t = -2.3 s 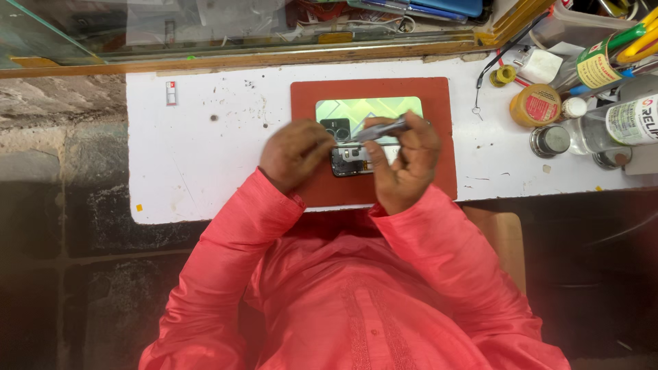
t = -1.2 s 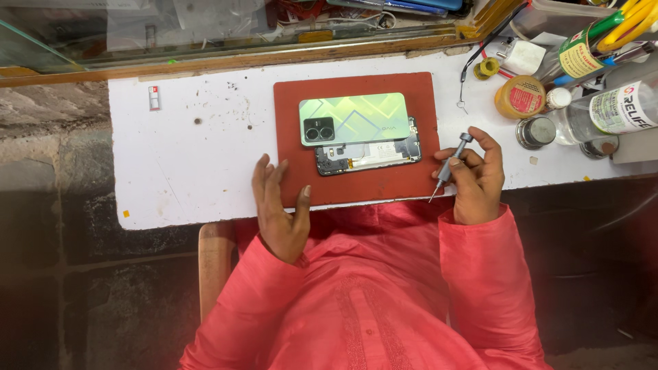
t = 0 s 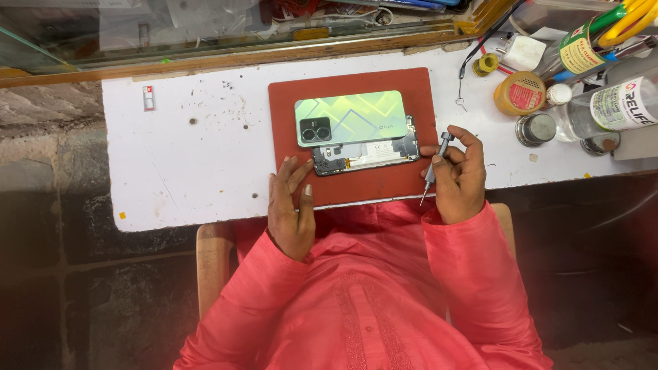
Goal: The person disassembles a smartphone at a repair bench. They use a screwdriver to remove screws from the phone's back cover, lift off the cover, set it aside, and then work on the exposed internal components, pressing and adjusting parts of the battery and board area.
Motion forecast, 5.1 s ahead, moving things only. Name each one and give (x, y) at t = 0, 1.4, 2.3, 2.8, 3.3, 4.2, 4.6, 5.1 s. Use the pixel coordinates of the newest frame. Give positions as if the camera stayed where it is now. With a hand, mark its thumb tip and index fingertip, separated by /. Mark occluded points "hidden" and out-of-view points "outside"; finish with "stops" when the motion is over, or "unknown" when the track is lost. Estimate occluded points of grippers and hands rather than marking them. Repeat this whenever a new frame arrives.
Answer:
grey metal precision screwdriver: (436, 163) (346, 139) (336, 147) (320, 151) (329, 147) (321, 155) (325, 149) (330, 145)
left hand: (305, 189)/(290, 159) (304, 187)/(299, 160) (307, 188)/(304, 161) stops
right hand: (437, 159)/(449, 132) (346, 144)/(358, 116) (332, 154)/(340, 125) (316, 161)/(313, 135) (316, 158)/(325, 127) (333, 168)/(320, 151) (339, 163)/(326, 140) (327, 155)/(328, 128)

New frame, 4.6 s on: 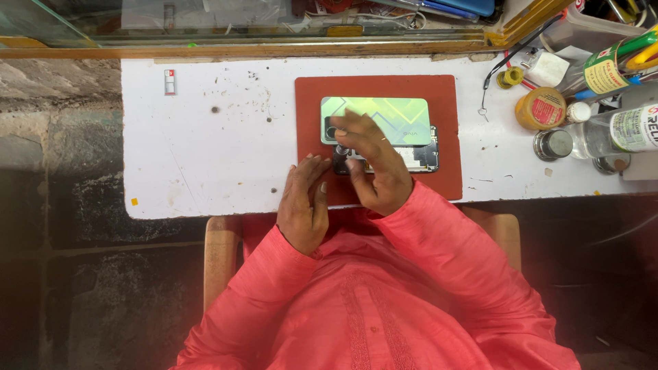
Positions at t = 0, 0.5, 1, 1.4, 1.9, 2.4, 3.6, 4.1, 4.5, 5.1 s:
grey metal precision screwdriver: (340, 148) (346, 145) (340, 150) (342, 149) (343, 148) (345, 147) (370, 147) (362, 147) (350, 144) (348, 148)
left hand: (318, 188)/(316, 159) (319, 187)/(317, 159) (319, 187)/(317, 158) (319, 187)/(317, 159) (319, 186)/(316, 158) (318, 186)/(317, 158) (296, 133)/(292, 133) (256, 97)/(252, 99) (256, 98)/(251, 96) (258, 99)/(254, 102)
right hand: (351, 163)/(344, 139) (341, 155)/(348, 128) (349, 161)/(343, 137) (341, 159)/(344, 133) (347, 160)/(349, 130) (342, 156)/(349, 130) (365, 158)/(392, 130) (358, 157)/(377, 129) (341, 160)/(358, 124) (346, 157)/(350, 134)

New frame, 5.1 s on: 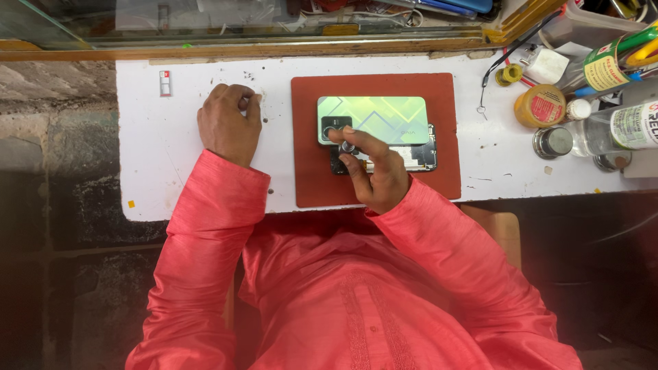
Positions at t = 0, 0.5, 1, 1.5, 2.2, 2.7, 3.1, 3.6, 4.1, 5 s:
grey metal precision screwdriver: (345, 147) (345, 150) (347, 148) (348, 141) (349, 147) (347, 149) (349, 147) (354, 144) (365, 136) (461, 118)
left hand: (256, 99)/(252, 101) (254, 98)/(252, 101) (253, 97)/(251, 100) (252, 94)/(248, 97) (251, 94)/(248, 97) (251, 93)/(247, 96) (252, 93)/(248, 96) (282, 104)/(278, 101) (312, 146)/(313, 126) (258, 94)/(252, 97)
right hand: (344, 157)/(347, 133) (339, 159)/(348, 141) (353, 160)/(351, 138) (344, 161)/(353, 132) (336, 164)/(355, 134) (361, 158)/(352, 142) (347, 158)/(354, 136) (348, 155)/(361, 133) (356, 150)/(383, 120) (445, 125)/(505, 111)

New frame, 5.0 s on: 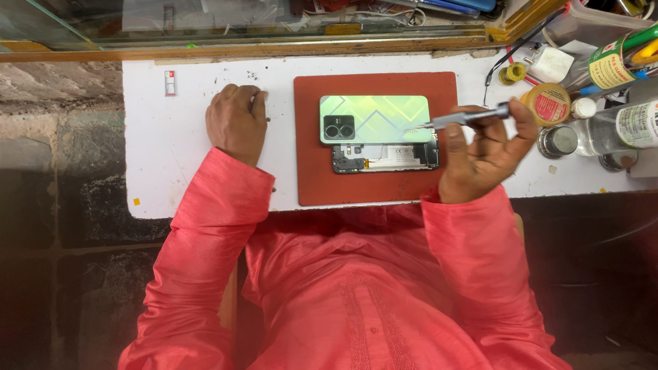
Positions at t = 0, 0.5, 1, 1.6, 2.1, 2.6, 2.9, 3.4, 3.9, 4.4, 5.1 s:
grey metal precision screwdriver: (465, 117) (507, 143) (494, 153) (472, 133) (428, 136) (440, 149) (454, 196) (454, 217) (457, 227) (456, 228) (476, 189)
iridescent green phone back cover: (374, 119) (374, 119) (369, 119) (378, 133) (375, 135) (387, 147) (388, 168) (385, 190) (389, 193) (389, 194) (395, 194)
left hand: (262, 94)/(257, 97) (321, 145)/(312, 96) (323, 153)/(320, 96) (327, 168)/(324, 110) unknown
right hand: (449, 124)/(509, 110) (490, 149)/(553, 142) (479, 157)/(535, 151) (459, 144)/(486, 115) (410, 155)/(415, 104) (412, 164)/(431, 123) (428, 173)/(441, 157) (426, 193)/(436, 184) (431, 202)/(439, 195) (431, 204)/(437, 197) (441, 171)/(445, 149)

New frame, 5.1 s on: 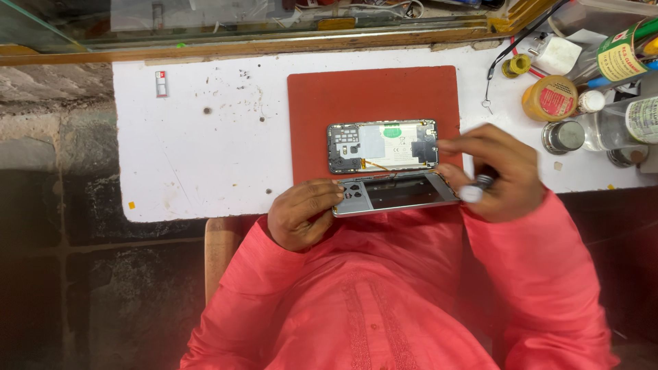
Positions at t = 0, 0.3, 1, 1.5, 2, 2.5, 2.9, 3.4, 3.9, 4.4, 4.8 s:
grey metal precision screwdriver: (478, 186) (433, 149) (375, 140) (370, 142) (395, 106) (373, 121) (406, 119) (400, 119) (391, 117) stops
left hand: (327, 208)/(339, 197) (330, 207)/(342, 197) (340, 210)/(350, 199) (341, 210)/(351, 198) (340, 208)/(350, 195) (340, 208)/(350, 195) (340, 209)/(350, 196) (338, 206)/(353, 191) stops
right hand: (442, 168)/(446, 145) (404, 157)/(398, 137) (367, 153)/(363, 139) (360, 154)/(355, 138) (384, 116)/(379, 112) (366, 168)/(360, 119) (386, 153)/(399, 117) (382, 154)/(393, 126) (378, 144)/(387, 127) (377, 135)/(386, 134) (373, 136)/(378, 134)

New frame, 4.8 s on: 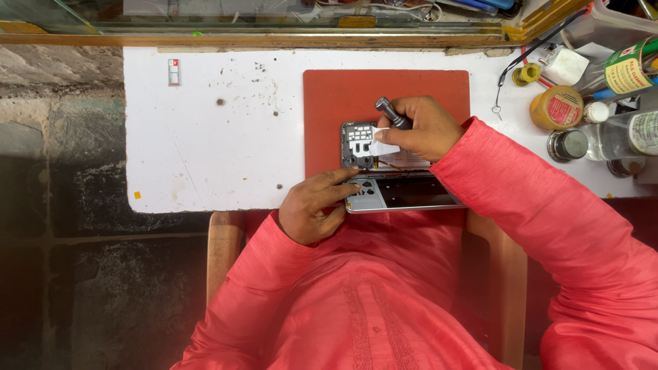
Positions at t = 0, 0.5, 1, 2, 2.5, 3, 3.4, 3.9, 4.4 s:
grey metal precision screwdriver: (395, 115) (374, 104) (344, 95) (318, 102) (318, 92) (338, 63) (382, 68) (383, 165) (386, 163)
black and silver motherboard cover plate: (362, 144) (361, 144) (352, 135) (321, 140) (318, 136) (299, 100) (330, 84) (345, 117) (349, 116)
right hand: (378, 137)/(382, 135) (354, 129)/(361, 117) (329, 116)/(333, 120) (308, 133)/(303, 118) (298, 122)/(296, 111) (314, 86)/(327, 82) (352, 95)/(362, 88) (365, 154)/(366, 130) (367, 152)/(371, 130)

